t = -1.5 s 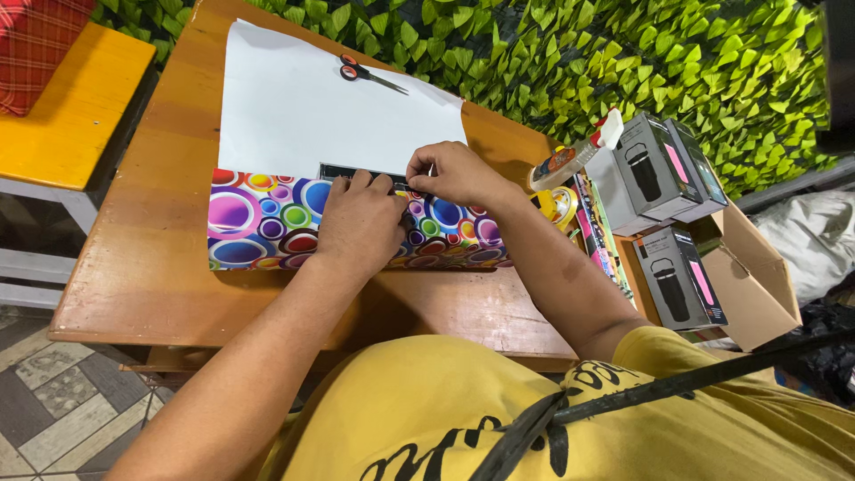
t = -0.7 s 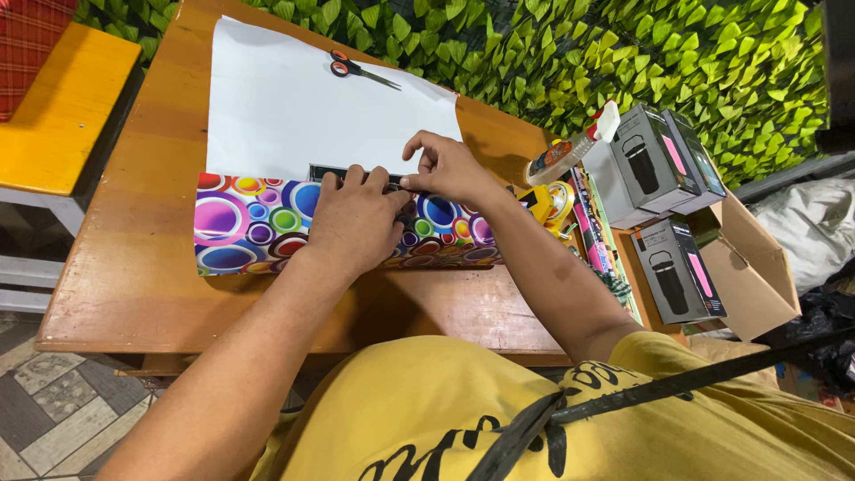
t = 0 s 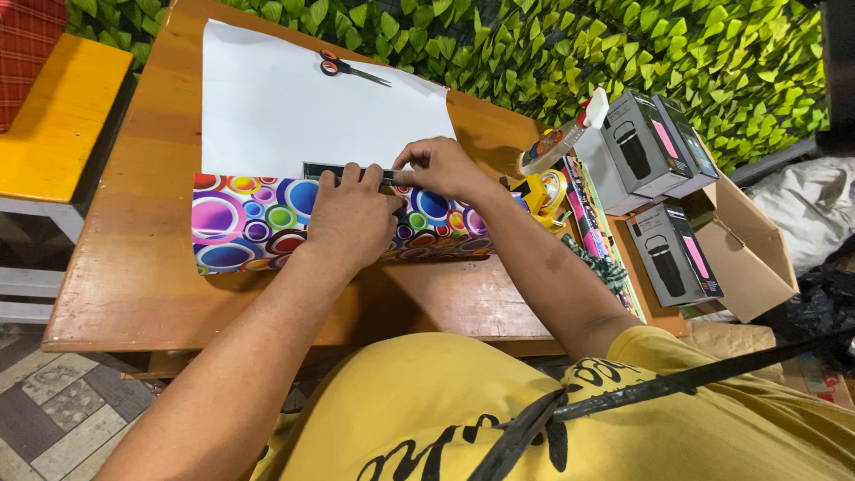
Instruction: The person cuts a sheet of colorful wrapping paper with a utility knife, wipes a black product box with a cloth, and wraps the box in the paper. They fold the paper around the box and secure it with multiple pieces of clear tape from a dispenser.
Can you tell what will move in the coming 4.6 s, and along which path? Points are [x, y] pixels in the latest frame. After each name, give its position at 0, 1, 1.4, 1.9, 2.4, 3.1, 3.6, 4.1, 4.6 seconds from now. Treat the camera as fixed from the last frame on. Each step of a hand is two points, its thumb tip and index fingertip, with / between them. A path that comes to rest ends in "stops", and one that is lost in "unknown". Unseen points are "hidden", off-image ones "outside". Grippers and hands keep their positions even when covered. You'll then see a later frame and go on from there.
colorful circle-patterned wrapping paper: [329, 168] [366, 164] [375, 175] [367, 183] [365, 188] [360, 194] [353, 187] [349, 189] [341, 221]
black product box: [350, 174] [388, 171] [372, 156] hidden hidden hidden hidden hidden hidden
orange and black scissors: [347, 69] [347, 69] [347, 69] [347, 69] [347, 69] [347, 69] [347, 69] [347, 69] [372, 159]
left hand: [389, 221]/[394, 205] [381, 130]/[341, 156] [380, 133]/[335, 145] [377, 156]/[329, 156] [381, 173]/[326, 159] [393, 179]/[373, 178] [373, 151]/[349, 141] [369, 164]/[345, 153] [385, 202]/[354, 198]
right hand: [400, 182]/[399, 173] [433, 247]/[417, 178] [446, 221]/[410, 164] [432, 199]/[410, 192] [423, 195]/[405, 193] [428, 218]/[414, 165] [422, 198]/[389, 149] [412, 188]/[394, 169] [377, 156]/[381, 159]

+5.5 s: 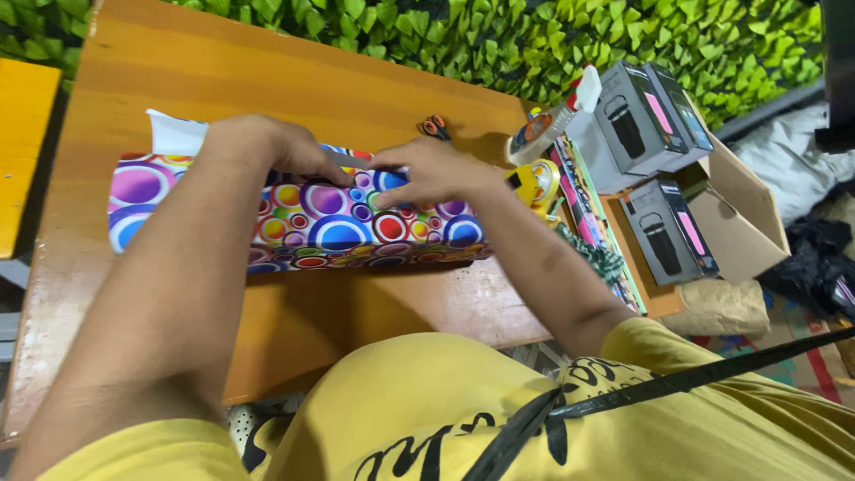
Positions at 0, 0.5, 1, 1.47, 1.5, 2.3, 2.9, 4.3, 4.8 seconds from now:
colorful circle-patterned wrapping paper: [310, 214] [315, 199] [327, 206] [327, 209] [327, 211] [331, 217] [327, 220] [314, 210] [309, 211]
left hand: [350, 189]/[310, 179] [303, 132]/[297, 122] [315, 151]/[310, 158] [303, 165]/[300, 165] [304, 164]/[301, 165] [324, 172]/[324, 177] [264, 183]/[273, 168] [407, 235]/[382, 169] [395, 242]/[382, 185]
right hand: [383, 205]/[374, 166] [384, 203]/[374, 172] [383, 200]/[408, 127] [420, 168]/[423, 164] [420, 169]/[424, 165] [400, 193]/[400, 171] [372, 202]/[369, 179] [423, 204]/[425, 179] [436, 198]/[434, 158]

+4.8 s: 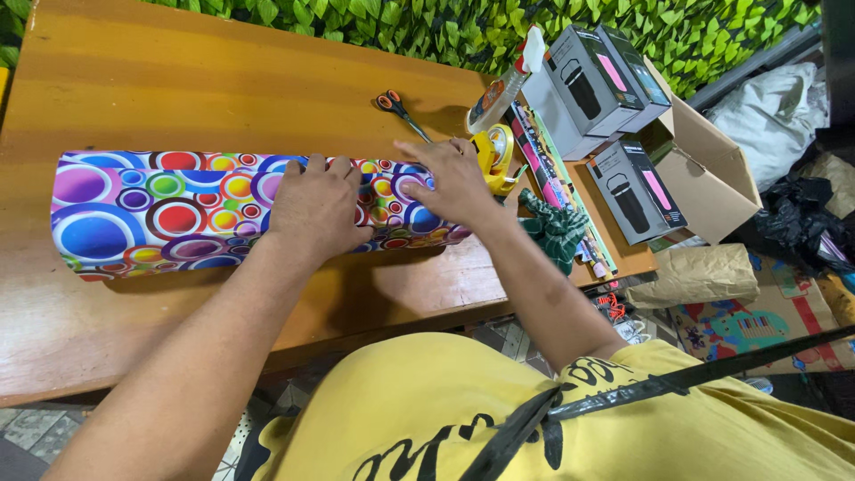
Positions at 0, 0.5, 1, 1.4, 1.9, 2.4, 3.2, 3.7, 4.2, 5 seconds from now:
colorful circle-patterned wrapping paper: [270, 211] [285, 208] [308, 207] [328, 208] [335, 187] [320, 173] [346, 172] [353, 171] [350, 170] [334, 175]
piece of clear tape: hidden hidden hidden hidden hidden hidden [529, 180] [527, 187] [530, 188] [453, 133]
left hand: [364, 236]/[346, 177] [389, 237]/[372, 167] [409, 233]/[397, 161] [433, 235]/[430, 164] [429, 202]/[424, 149] [414, 195]/[394, 129] [437, 192]/[418, 127] [444, 192]/[427, 124] [440, 194]/[420, 128] [424, 170]/[435, 122]
right hand: [404, 187]/[399, 145] [417, 187]/[416, 172] [443, 174]/[440, 147] [453, 189]/[448, 168] [446, 172]/[447, 147] [524, 148]/[519, 157] [542, 165]/[535, 173] [535, 186]/[533, 195] [530, 191]/[522, 197] [460, 131]/[454, 139]

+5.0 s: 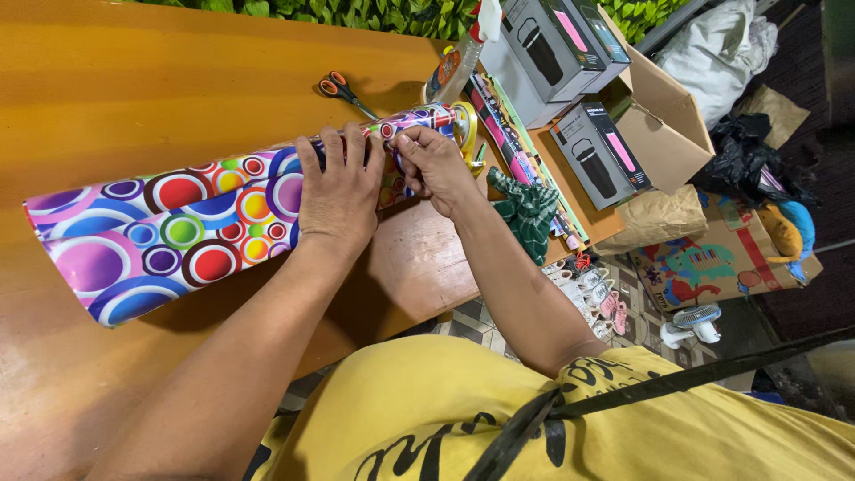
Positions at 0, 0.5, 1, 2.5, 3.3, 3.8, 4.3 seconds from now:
colorful circle-patterned wrapping paper: [261, 207] [263, 206] [270, 205] [316, 171] [264, 164] [274, 171] [266, 168]
left hand: [365, 186]/[369, 132] [368, 188]/[372, 135] [371, 190]/[375, 133] [308, 35]/[271, 66] [257, 186]/[258, 168] [289, 217]/[271, 168] [297, 234]/[280, 177]
right hand: [400, 135]/[396, 145] [399, 135]/[399, 152] [395, 135]/[407, 167] [358, 113]/[336, 107] [283, 173]/[279, 117] [311, 224]/[286, 156] [330, 253]/[282, 165]

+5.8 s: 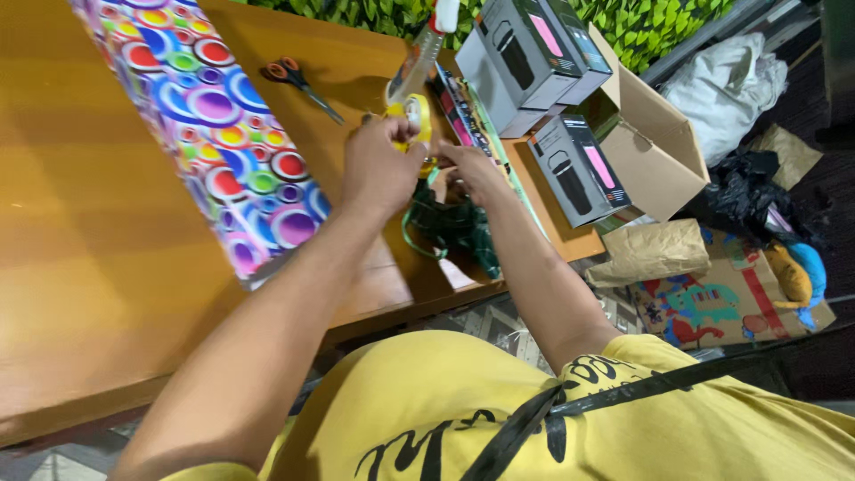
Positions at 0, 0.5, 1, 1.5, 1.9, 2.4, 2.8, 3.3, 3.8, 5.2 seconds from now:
colorful circle-patterned wrapping paper: [207, 123] [207, 123] [207, 123] [207, 123] [207, 123] [207, 123] [207, 123] [207, 123] [207, 142] [200, 153]
piece of clear tape: hidden hidden [430, 156] [421, 173] [417, 183] [419, 156] [342, 154] [262, 146] [274, 121] [218, 179]
left hand: [420, 146]/[409, 132] [413, 181]/[407, 163] [409, 184]/[405, 167] [411, 182]/[406, 168] [409, 182]/[402, 167] [409, 132]/[414, 156] [326, 151]/[318, 151] [223, 138]/[230, 137] [203, 194]/[216, 176] [191, 194]/[180, 157]
right hand: [440, 141]/[436, 158] [421, 148]/[420, 163] [437, 146]/[435, 156] [424, 174]/[421, 183] [415, 185]/[420, 178] [420, 165]/[416, 164] [341, 158]/[345, 165] [282, 145]/[287, 148] [284, 122]/[291, 124] [227, 187]/[243, 186]

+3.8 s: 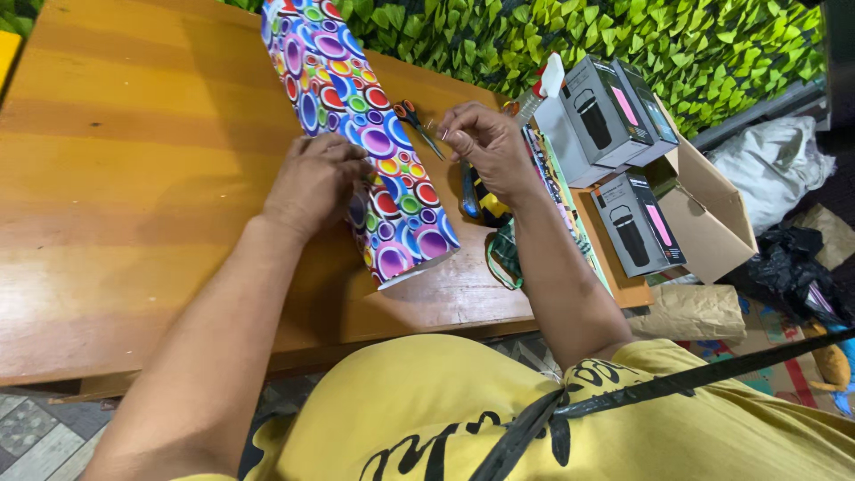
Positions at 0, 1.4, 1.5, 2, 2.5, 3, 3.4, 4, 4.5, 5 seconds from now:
colorful circle-patterned wrapping paper: [358, 140] [356, 148] [356, 148] [358, 149] [354, 150] [360, 155] [353, 152] [353, 147] [378, 146] [322, 148]
piece of clear tape: [438, 132] [371, 171] [368, 173] [370, 174] [369, 176] [373, 180] [367, 176] hidden hidden hidden
left hand: [358, 181]/[371, 168] [350, 180]/[350, 149] [345, 176]/[349, 146] [348, 168]/[353, 144] [364, 183]/[353, 145] [365, 188]/[353, 160] [362, 186]/[347, 163] [356, 168]/[344, 131] [374, 135]/[365, 116] [513, 162]/[500, 145]
right hand: [447, 134]/[449, 136] [378, 178]/[385, 179] [374, 180]/[382, 181] [377, 179]/[386, 183] [377, 182]/[398, 181] [382, 189]/[410, 167] [375, 178]/[402, 123] [386, 176]/[394, 124] [443, 170]/[445, 143] [529, 180]/[518, 182]

